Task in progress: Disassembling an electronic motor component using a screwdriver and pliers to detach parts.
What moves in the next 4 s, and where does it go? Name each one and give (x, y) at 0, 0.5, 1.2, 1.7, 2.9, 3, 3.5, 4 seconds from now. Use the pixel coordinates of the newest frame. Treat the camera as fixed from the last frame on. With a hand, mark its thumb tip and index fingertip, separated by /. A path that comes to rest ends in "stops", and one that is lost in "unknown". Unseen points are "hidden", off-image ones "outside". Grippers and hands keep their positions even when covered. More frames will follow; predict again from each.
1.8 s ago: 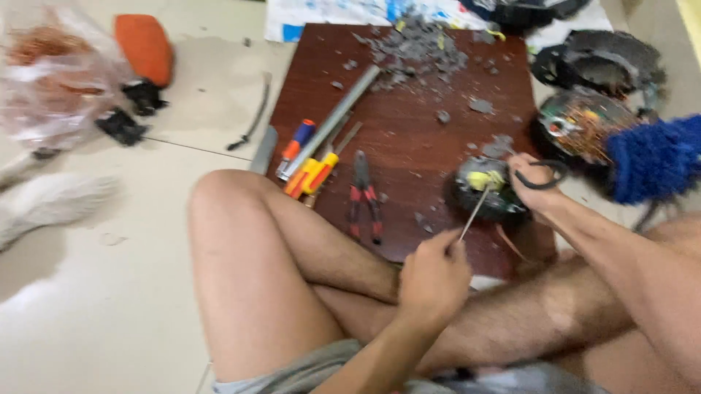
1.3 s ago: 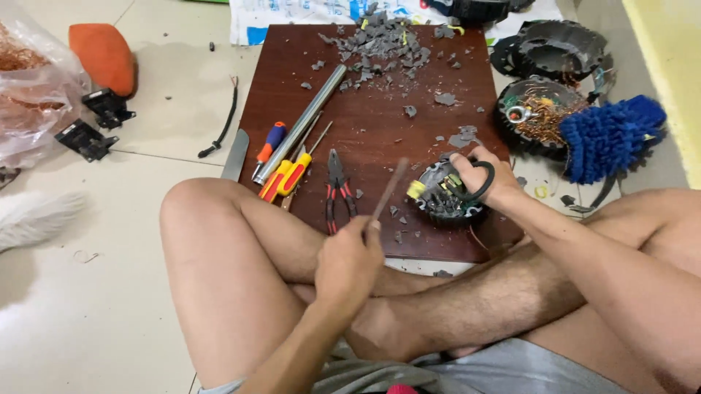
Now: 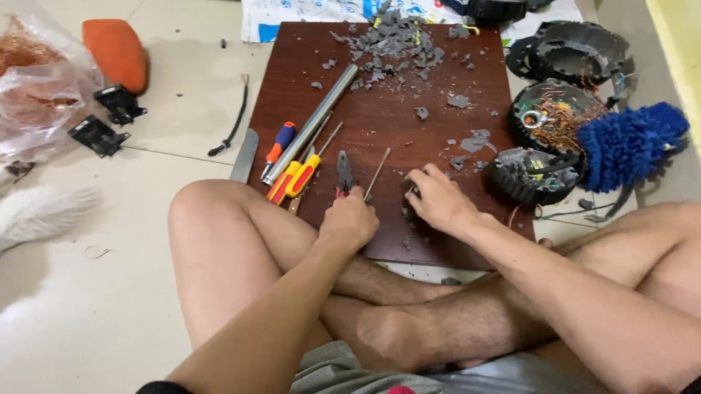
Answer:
long screwdriver with dark blue handle: (366, 197) (354, 191) (342, 178) (335, 187) (338, 182) (336, 180) (323, 159) (327, 174)
blue microfiber duster mitt: (629, 146) (622, 136) (550, 129) (369, 217) (377, 158) (372, 207) (387, 113) (457, 192)
red and black pliers: (345, 184) (334, 178) (326, 167) (317, 172) (317, 165) (312, 165) (336, 175) (349, 178)
left hand: (367, 213)/(360, 200) (357, 211)/(349, 194) (338, 197)/(338, 181) (337, 197)/(334, 185) (342, 198)/(334, 183) (338, 196)/(330, 181) (337, 174)/(329, 170) (337, 194)/(317, 182)
right hand: (414, 198)/(412, 185) (617, 113)/(612, 126) (594, 130)/(585, 158) (402, 226)/(394, 199) (402, 172)/(410, 162) (396, 221)/(398, 202) (394, 126)/(407, 119) (463, 213)/(487, 208)

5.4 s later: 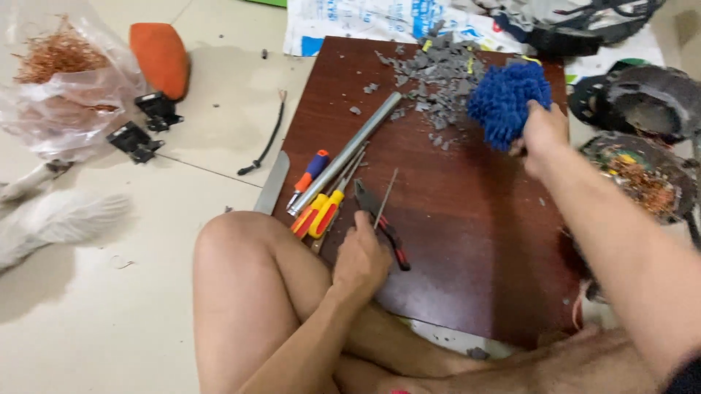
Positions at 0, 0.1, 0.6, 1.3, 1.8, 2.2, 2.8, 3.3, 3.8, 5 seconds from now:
long screwdriver with dark blue handle: (377, 222) (367, 206) (383, 230) (396, 241) stops
small yellow and black transformer: hidden hidden (513, 217) (483, 234) (533, 211) (455, 253) stops
blue microfiber duster mitt: (508, 102) (497, 137) (476, 232) (476, 232) (544, 202) stops
stubby blue and orange screwdriver: (310, 174) (310, 174) (310, 174) (310, 174) (310, 174) (310, 174) (317, 163) (497, 266) (530, 251) (513, 253)
yellow and red screwdriver: (334, 200) (334, 200) (334, 200) (334, 200) (336, 203) (348, 204) (343, 209) stops
left hand: (378, 242)/(368, 227) (370, 237)/(361, 219) (384, 246)/(376, 234) (383, 257)/(373, 244) (355, 240)/(339, 229) (347, 221)/(339, 213) (319, 177)/(309, 171) (473, 274)/(472, 247) (451, 266)/(445, 246) (451, 263)/(450, 248)
right hand: (525, 103)/(527, 109) (522, 141)/(533, 134) (512, 236)/(509, 207) (480, 248)/(484, 231) (523, 221)/(528, 216) (458, 268)/(461, 251) (479, 255)/(478, 242) (483, 250)/(480, 258) (489, 250)/(495, 244) (465, 250)/(484, 241)

